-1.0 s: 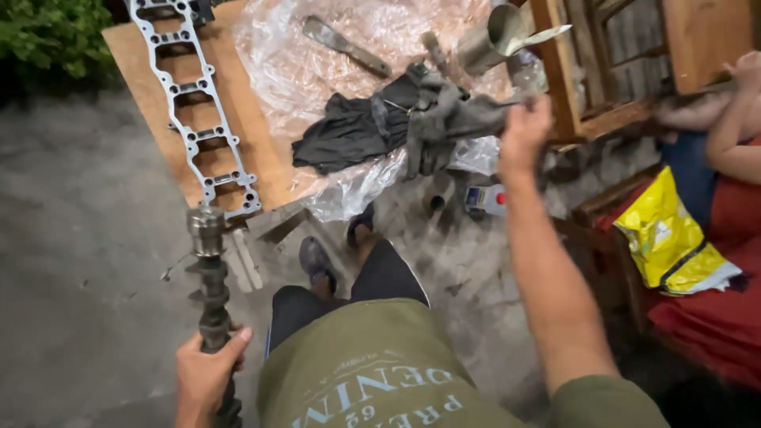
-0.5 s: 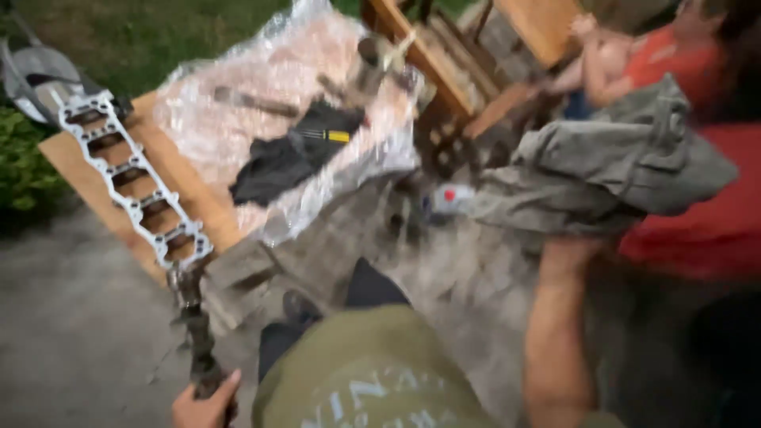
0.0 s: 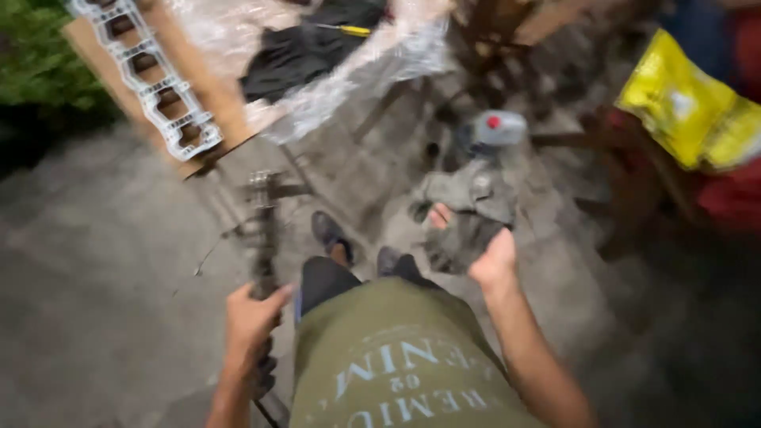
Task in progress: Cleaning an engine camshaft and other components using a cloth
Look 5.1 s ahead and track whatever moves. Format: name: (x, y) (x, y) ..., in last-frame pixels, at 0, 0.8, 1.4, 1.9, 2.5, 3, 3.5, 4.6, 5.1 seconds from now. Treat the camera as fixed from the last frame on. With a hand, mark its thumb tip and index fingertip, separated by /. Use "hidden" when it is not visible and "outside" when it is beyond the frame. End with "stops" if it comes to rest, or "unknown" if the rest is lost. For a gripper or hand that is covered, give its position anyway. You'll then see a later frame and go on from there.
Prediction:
metal camshaft: (263, 283) (293, 259) (256, 260) (239, 319) (259, 327) (247, 143) (230, 25) (245, 42) (246, 35)
gray cloth rag: (466, 216) (530, 284) (475, 254) (495, 254) (456, 223) (413, 15) (363, 28) stops
left hand: (291, 288)/(277, 298) (316, 286)/(303, 283) (278, 279)/(271, 281) (264, 318)/(255, 324) (281, 335)/(272, 343) (276, 152)/(267, 163) (247, 18)/(245, 33) (266, 53)/(252, 60) (272, 53)/(248, 55)
right hand: (483, 210)/(444, 206) (553, 291)/(539, 291) (518, 238)/(503, 224) (511, 264)/(522, 259) (457, 234)/(463, 223) outside (383, 34)/(374, 24) (372, 55)/(364, 50) (372, 67)/(363, 61)

